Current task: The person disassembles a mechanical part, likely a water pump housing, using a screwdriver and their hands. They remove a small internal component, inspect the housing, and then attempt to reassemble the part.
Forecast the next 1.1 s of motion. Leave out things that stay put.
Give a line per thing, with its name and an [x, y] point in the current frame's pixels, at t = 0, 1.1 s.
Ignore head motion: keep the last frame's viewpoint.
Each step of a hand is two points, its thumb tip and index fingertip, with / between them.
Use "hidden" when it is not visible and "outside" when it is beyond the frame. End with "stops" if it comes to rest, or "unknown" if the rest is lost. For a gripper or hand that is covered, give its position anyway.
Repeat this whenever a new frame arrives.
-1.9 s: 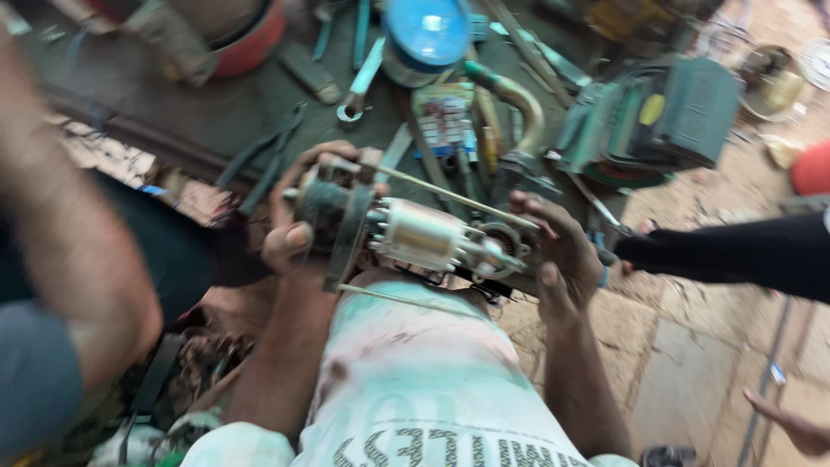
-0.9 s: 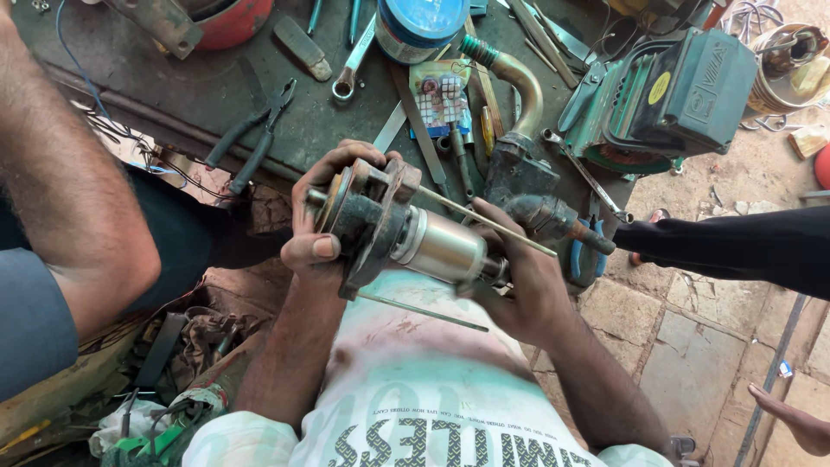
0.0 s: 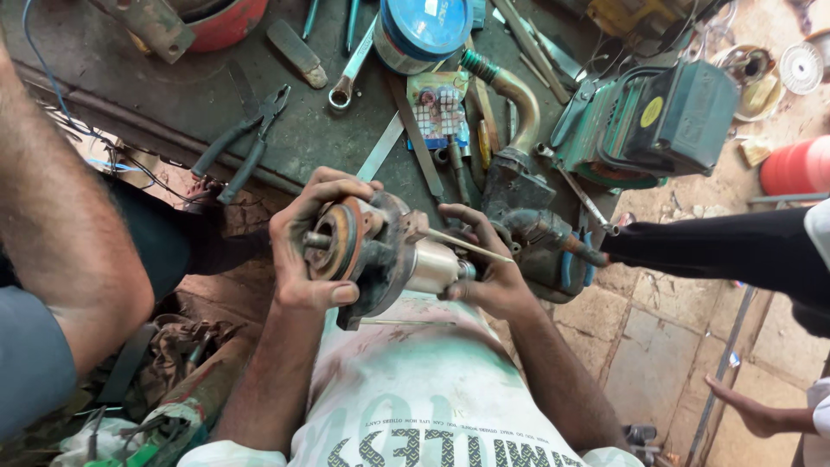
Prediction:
pump rotor assembly with end housing and long bolts: [386, 254] [375, 153]
left hand: [345, 288]/[363, 194] [416, 167]/[424, 146]
right hand: [451, 296]/[443, 209] [477, 322]/[479, 307]

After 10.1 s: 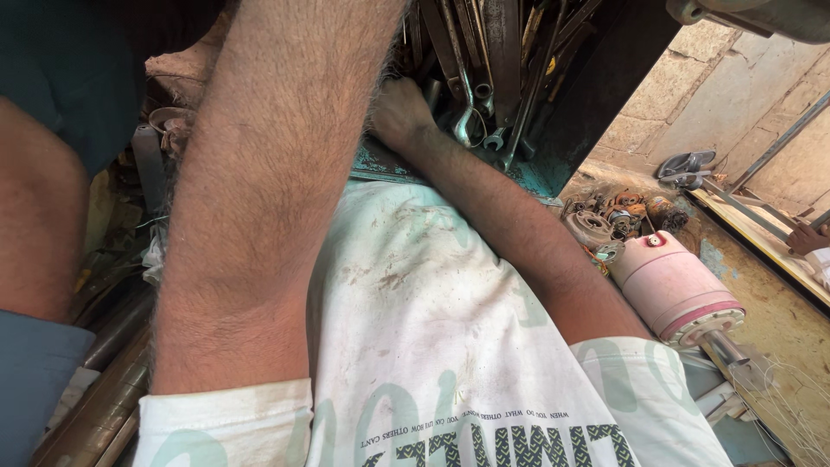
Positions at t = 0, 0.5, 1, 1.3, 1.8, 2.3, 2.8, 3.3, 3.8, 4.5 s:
small steel spanner: hidden hidden [462, 84] [486, 82] outside outside outside hidden outside outside
right hand: [355, 100]/[367, 105] [377, 108]/[372, 106] [440, 78]/[447, 76] [531, 44]/[517, 22] [686, 36]/outside outside outside outside outside outside

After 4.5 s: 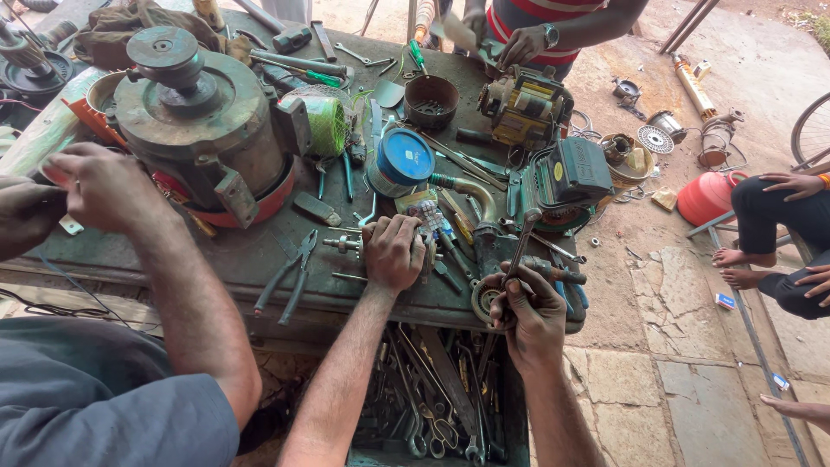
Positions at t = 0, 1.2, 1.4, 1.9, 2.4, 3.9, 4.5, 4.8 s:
small steel spanner: [516, 257] [449, 416] [449, 428] [437, 429] [418, 435] hidden hidden hidden
right hand: [514, 284]/[507, 266] [463, 436]/[459, 432] [464, 449]/[462, 445] [453, 450]/[451, 450] [424, 450]/[424, 452] [453, 423]/[439, 399] [466, 419]/[448, 392] [469, 420]/[448, 393]

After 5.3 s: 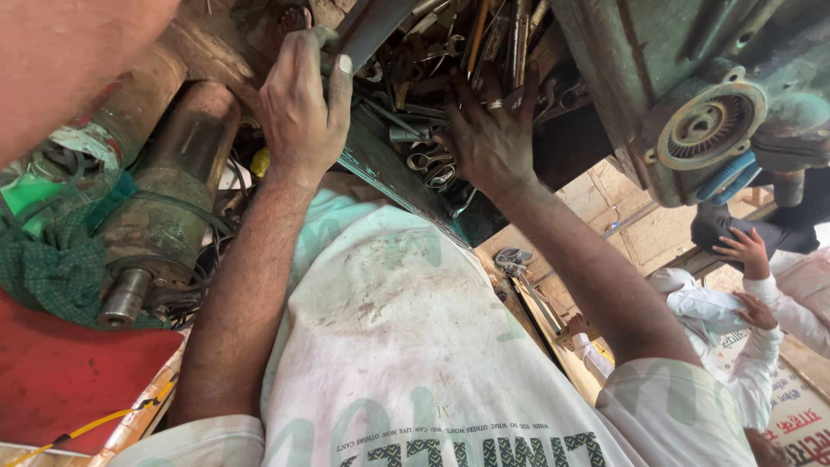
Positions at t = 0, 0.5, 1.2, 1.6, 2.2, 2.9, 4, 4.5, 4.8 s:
teal metal tool drawer: [467, 110] [461, 110] [456, 113] [449, 118] [448, 118] [452, 120] [443, 121] [437, 113] [441, 110]
large metal scissors: hidden hidden hidden hidden hidden [504, 159] hidden [449, 138] [452, 111]
long steel socket wrench: [519, 49] [508, 102] stops
left hand: [349, 43]/[333, 24] [340, 40]/[324, 22] [336, 35]/[322, 26] [333, 37]/[318, 31] [328, 37]/[316, 35] [323, 42]/[316, 45] [327, 42]/[320, 37] [322, 51]/[322, 44] [326, 45]/[329, 40]

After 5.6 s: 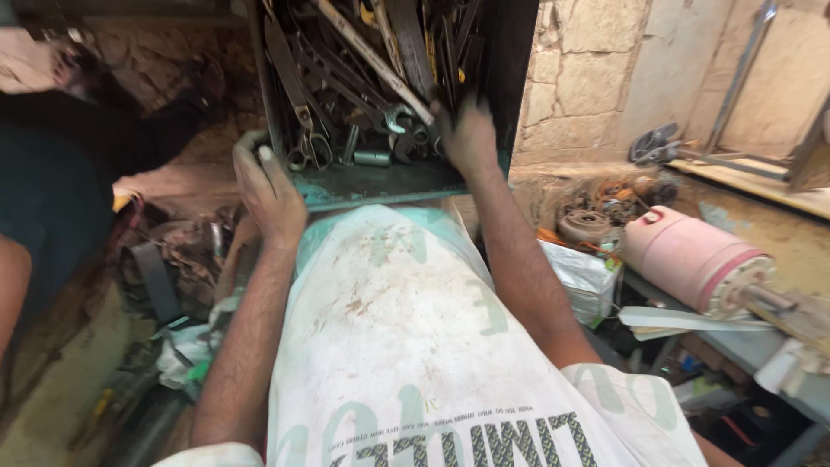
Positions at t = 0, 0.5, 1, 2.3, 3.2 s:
teal metal tool drawer: [389, 101] [387, 111] [384, 117] [385, 127] [366, 135]
left hand: [264, 148]/[264, 137] [253, 159]/[257, 150] [251, 164]/[246, 148] [253, 170]/[255, 155] [234, 186]/[203, 152]
right hand: [428, 99]/[472, 75] [375, 146]/[394, 123] [388, 104]/[411, 79] [343, 120]/[380, 117] [291, 166]/[310, 128]

